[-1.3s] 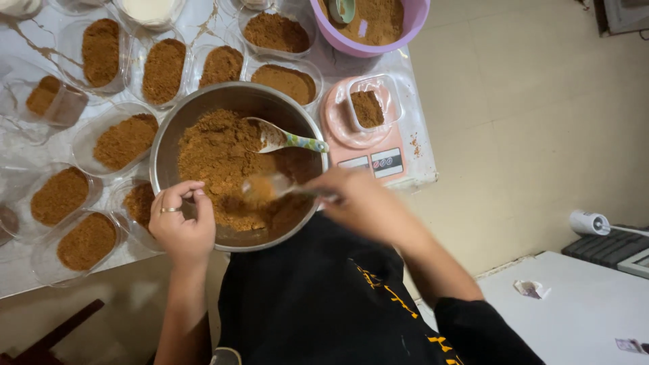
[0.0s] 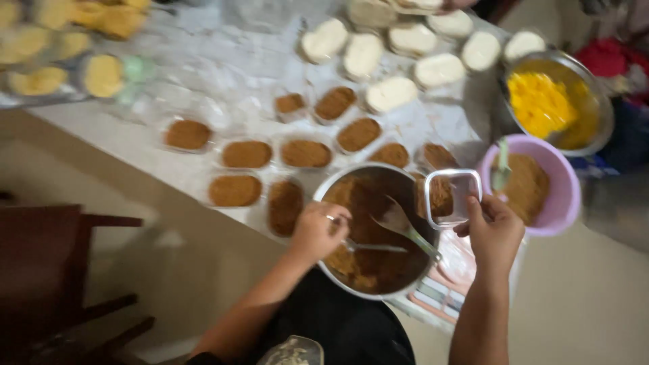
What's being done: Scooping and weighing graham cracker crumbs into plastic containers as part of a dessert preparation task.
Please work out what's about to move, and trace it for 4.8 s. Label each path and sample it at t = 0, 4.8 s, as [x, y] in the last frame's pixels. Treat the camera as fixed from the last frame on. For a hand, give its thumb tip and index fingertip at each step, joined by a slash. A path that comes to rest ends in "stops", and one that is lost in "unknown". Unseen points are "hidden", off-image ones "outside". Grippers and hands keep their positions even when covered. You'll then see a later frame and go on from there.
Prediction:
steel bowl of crumbs: [376, 231] [352, 198]
small square clear plastic container: [452, 198] [268, 97]
right hand: [471, 200]/[470, 198] [227, 96]/[225, 88]

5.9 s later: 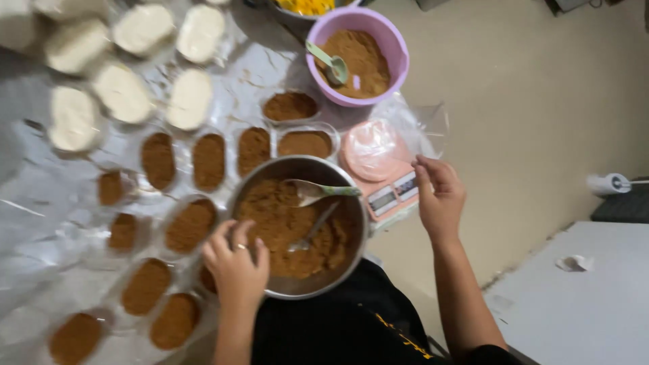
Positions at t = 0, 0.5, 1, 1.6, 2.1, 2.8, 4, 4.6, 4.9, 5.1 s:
small square clear plastic container: [418, 132] [391, 149] [397, 153] stops
left hand: [258, 241]/[251, 224] [254, 221]/[228, 201] [250, 224]/[228, 206] [250, 224]/[231, 206] [250, 225]/[230, 208] [250, 229]/[230, 211] [251, 233]/[231, 215] stops
right hand: [419, 169]/[418, 161] [416, 171]/[409, 160] [426, 173]/[413, 164] [425, 171]/[413, 164] [426, 171]/[411, 160] [435, 179]/[425, 165] [399, 207]/[401, 197] [359, 240]/[355, 220] [355, 235]/[350, 216] [355, 233]/[349, 217]

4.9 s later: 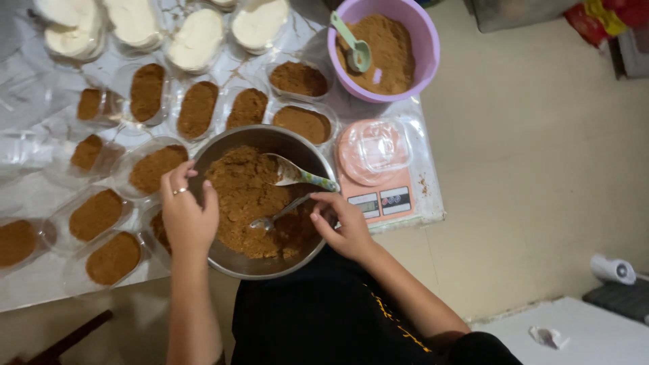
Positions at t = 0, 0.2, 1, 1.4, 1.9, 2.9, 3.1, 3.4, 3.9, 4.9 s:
left hand: [205, 183]/[189, 163] [205, 185]/[189, 166] [207, 188]/[193, 169] [204, 188]/[190, 169] [205, 186]/[195, 168] [186, 190]/[167, 166] [184, 191]/[163, 168] [184, 187]/[177, 173] stops
right hand: [315, 217]/[315, 197] [316, 214]/[314, 197] [316, 207]/[315, 197] [315, 204]/[315, 199] [317, 207]/[322, 191] [312, 209]/[314, 202] [304, 217]/[304, 208] [286, 218]/[286, 210] [290, 212]/[276, 202] [280, 214]/[272, 210]

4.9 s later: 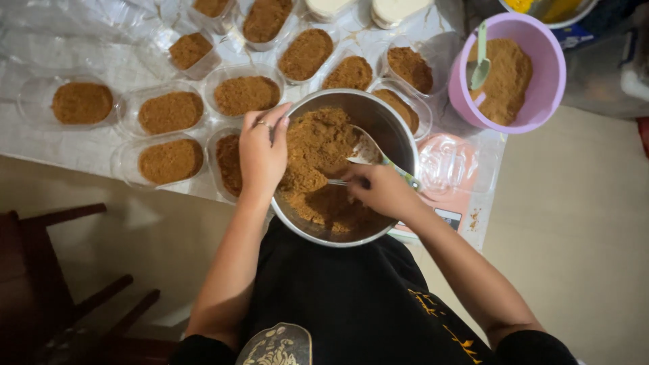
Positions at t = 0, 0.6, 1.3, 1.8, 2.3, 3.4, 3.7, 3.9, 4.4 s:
metal spoon: [331, 181] [414, 188] [502, 181] [517, 178] [365, 141] [338, 185] [358, 187] [378, 177] [380, 175]
right hand: [354, 188]/[346, 181] [455, 199]/[448, 190] [535, 201]/[533, 194] [548, 205]/[546, 196] [388, 181]/[379, 154] [370, 198]/[352, 185] [385, 195]/[377, 185] [408, 188]/[401, 177] [415, 186]/[408, 174]

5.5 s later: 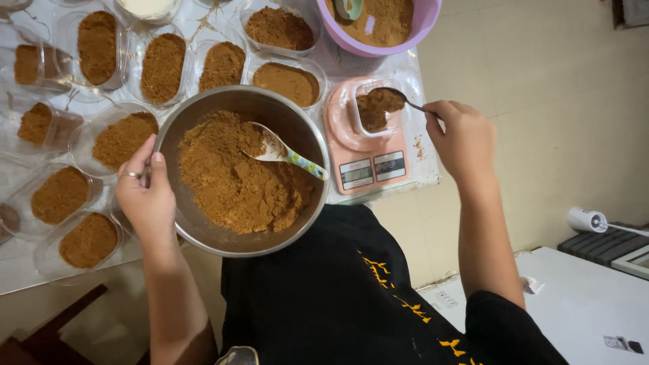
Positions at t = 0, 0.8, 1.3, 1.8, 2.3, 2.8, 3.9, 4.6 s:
metal spoon: [405, 101] [425, 102] [328, 151] [296, 172] [264, 193] [289, 178] [327, 156] [421, 102]
right hand: [429, 113]/[429, 108] [449, 121]/[445, 119] [364, 166]/[356, 152] [282, 198]/[266, 199] [297, 187]/[276, 181] [322, 174]/[299, 170] [373, 157]/[348, 146] [442, 116]/[439, 108]

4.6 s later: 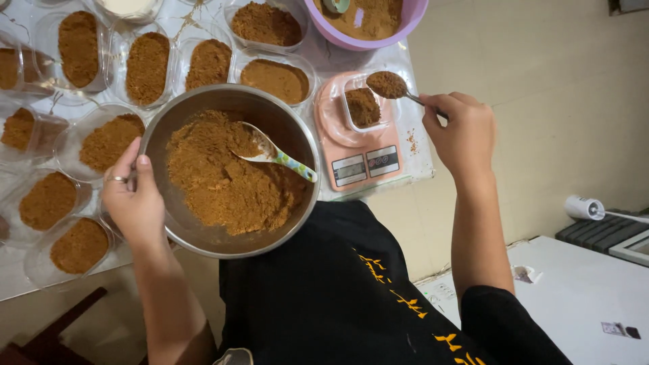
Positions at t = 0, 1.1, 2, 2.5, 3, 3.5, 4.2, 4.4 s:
right hand: [429, 107]/[425, 99] [426, 114]/[423, 103] [426, 114]/[423, 106] [422, 117]/[418, 109] [425, 119]/[420, 110] [425, 121]/[420, 112] [424, 118]/[424, 107] [423, 117]/[423, 106]

